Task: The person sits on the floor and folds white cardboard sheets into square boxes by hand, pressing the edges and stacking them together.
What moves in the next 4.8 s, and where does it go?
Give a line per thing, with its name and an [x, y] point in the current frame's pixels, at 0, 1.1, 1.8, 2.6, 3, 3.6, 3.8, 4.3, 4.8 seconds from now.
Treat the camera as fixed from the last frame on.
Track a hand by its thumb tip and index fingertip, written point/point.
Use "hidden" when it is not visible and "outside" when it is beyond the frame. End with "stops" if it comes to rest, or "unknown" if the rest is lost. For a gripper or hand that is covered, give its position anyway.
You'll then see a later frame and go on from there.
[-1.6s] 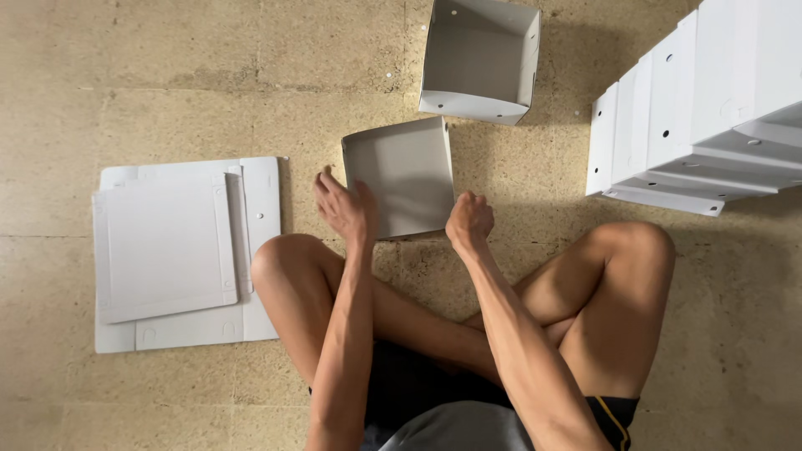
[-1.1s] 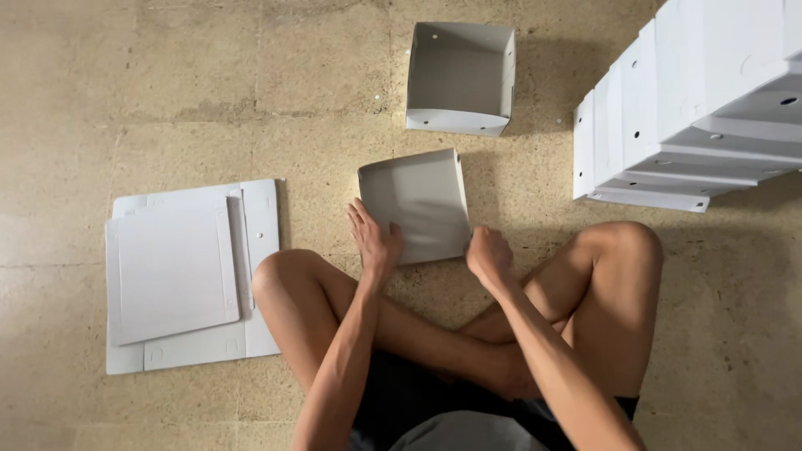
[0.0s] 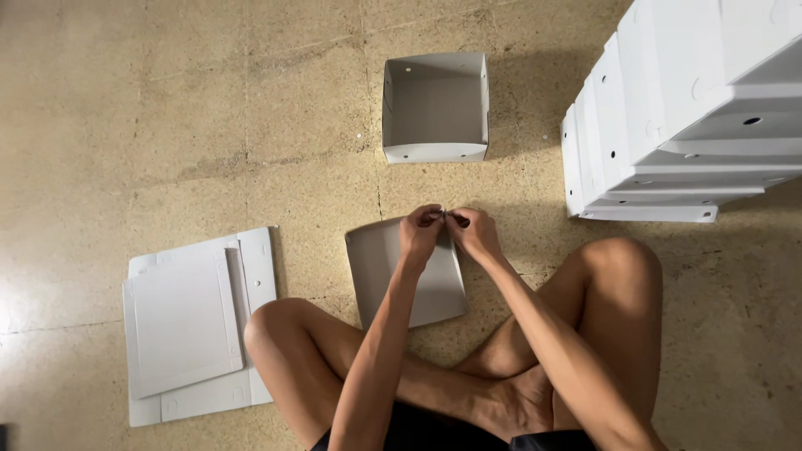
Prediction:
shallow white cardboard box lid: [405, 269] [408, 270] [412, 269] [410, 270] [411, 268] [410, 268] [403, 266] [404, 271] [418, 258]
left hand: [444, 222]/[442, 208] [448, 222]/[445, 219] [452, 218]/[449, 213] [451, 218]/[451, 211] [450, 219]/[448, 214] [444, 222]/[449, 212] [445, 226]/[450, 217] [339, 232]/[337, 220] [359, 240]/[367, 217]
right hand: [443, 219]/[444, 215] [447, 216]/[445, 217] [449, 208]/[451, 211] [449, 210]/[451, 211] [454, 214]/[452, 209] [448, 222]/[446, 211] [443, 217]/[445, 209] [440, 219]/[444, 218] [453, 205]/[453, 204]

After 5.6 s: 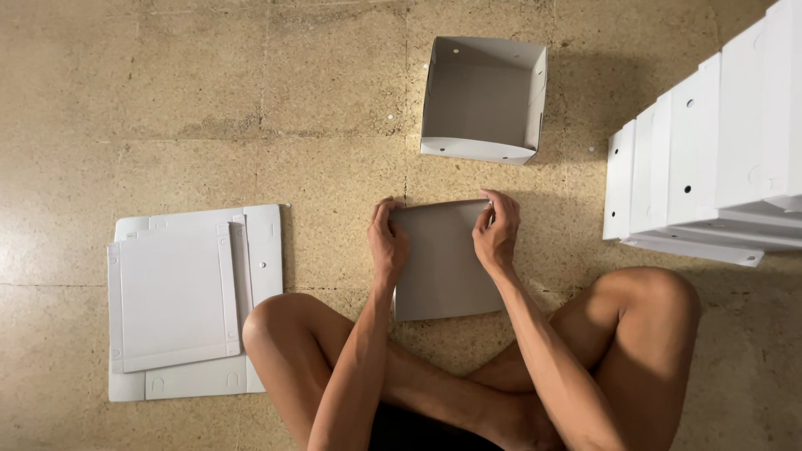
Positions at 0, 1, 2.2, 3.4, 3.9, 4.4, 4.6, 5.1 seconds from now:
shallow white cardboard box lid: [446, 259] [445, 266] [554, 262] [458, 268] [465, 242] [453, 219] [453, 218] [453, 212]
left hand: [390, 222]/[404, 207] [416, 286]/[380, 252] [469, 154]/[481, 122] [369, 253]/[375, 246] [427, 247]/[400, 220] [412, 217]/[392, 206] [410, 211]/[391, 197] [402, 184]/[394, 183]
right hand: [491, 209]/[482, 193] [476, 263]/[502, 237] [627, 276]/[610, 268] [521, 262]/[513, 255] [516, 224]/[522, 213] [491, 195]/[505, 189] [493, 195]/[505, 190] [501, 197]/[510, 168]

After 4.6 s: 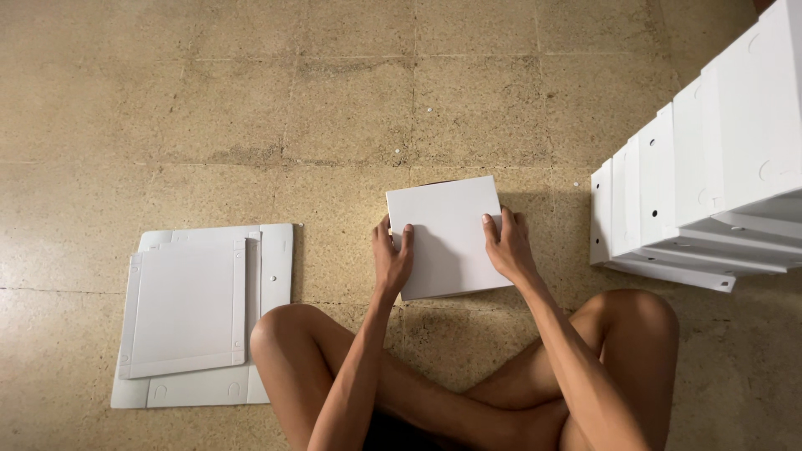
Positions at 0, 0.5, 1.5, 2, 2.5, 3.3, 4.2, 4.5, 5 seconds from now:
shallow white cardboard box lid: [449, 238] [448, 234] [451, 244] [451, 243] [442, 235] [461, 220] outside outside outside
left hand: [410, 230]/[394, 218] [404, 206]/[397, 207] [408, 179]/[406, 186] [413, 238]/[398, 230] [395, 237]/[398, 240] [418, 262]/[407, 240] outside outside outside
right hand: [485, 218]/[496, 216] [491, 218]/[499, 195] [493, 179]/[485, 176] [495, 245]/[505, 238] [490, 246]/[495, 257] [565, 278]/[549, 262] unknown

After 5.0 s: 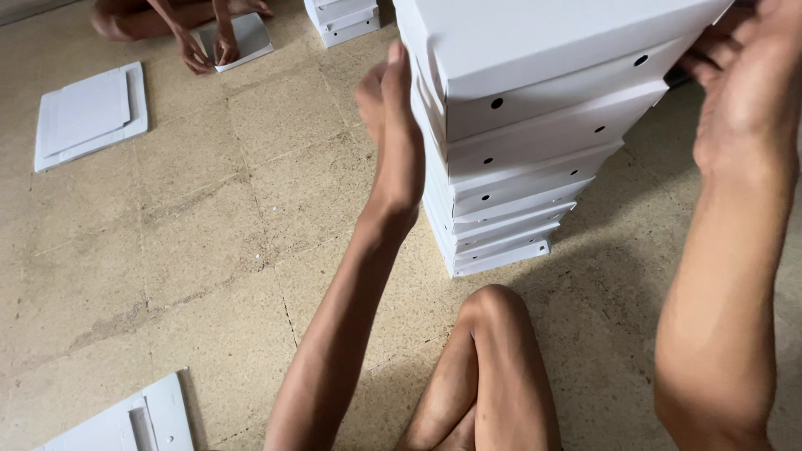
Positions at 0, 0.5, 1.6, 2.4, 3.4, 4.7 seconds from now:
large die-cut cardboard sheet with holes: [170, 420] [170, 420] [170, 420] outside [164, 445] outside
left hand: [395, 61]/[397, 84] [211, 347]/[204, 345] outside outside outside outside

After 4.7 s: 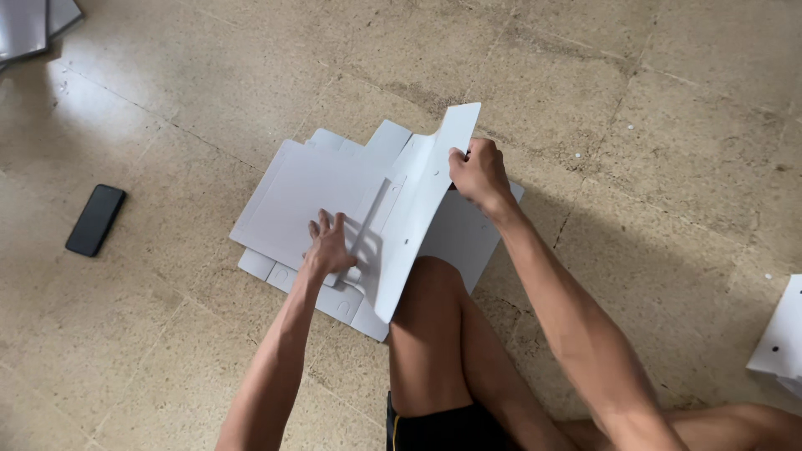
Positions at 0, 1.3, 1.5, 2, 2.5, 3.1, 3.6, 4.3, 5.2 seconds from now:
large die-cut cardboard sheet with holes: [414, 213] [651, 142] [606, 239] [695, 324] outside [662, 278] [643, 283] [658, 281] [641, 265]
large die-cut cardboard sheet with holes: [466, 238] [473, 259] [487, 271] [365, 220] [334, 253] stops
left hand: [356, 263]/[343, 218] [461, 208]/[437, 167] [480, 189]/[455, 157] [319, 156]/[313, 148] [308, 194]/[283, 178] [555, 269]/[534, 246] [557, 276]/[530, 254] [573, 273]/[582, 215] [607, 261]/[610, 226]
right hand: [458, 156]/[462, 172] [789, 175]/[754, 157] [707, 276]/[688, 266] outside outside [560, 335]/[575, 295] [662, 324]/[733, 334] [687, 318]/[739, 296] [664, 293]/[705, 277]

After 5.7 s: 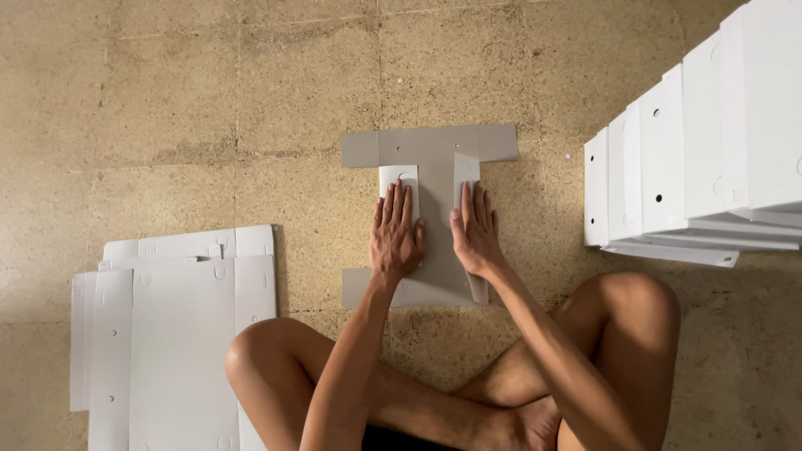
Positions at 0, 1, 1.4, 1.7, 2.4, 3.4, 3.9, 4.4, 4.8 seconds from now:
left hand: [421, 223]/[409, 189] [435, 231]/[419, 196] [464, 253]/[448, 206] [458, 245]/[444, 207] [461, 237]/[451, 240] [425, 221]/[411, 192] [395, 202]/[378, 175] [390, 293]/[337, 279] [434, 302]/[406, 272]
right hand: [451, 213]/[463, 185] [449, 234]/[449, 204] [450, 281]/[468, 246] [435, 310]/[460, 272] [433, 312]/[451, 276] [445, 213]/[448, 176] [463, 196]/[457, 171] [449, 259]/[458, 227] [455, 258]/[458, 228]

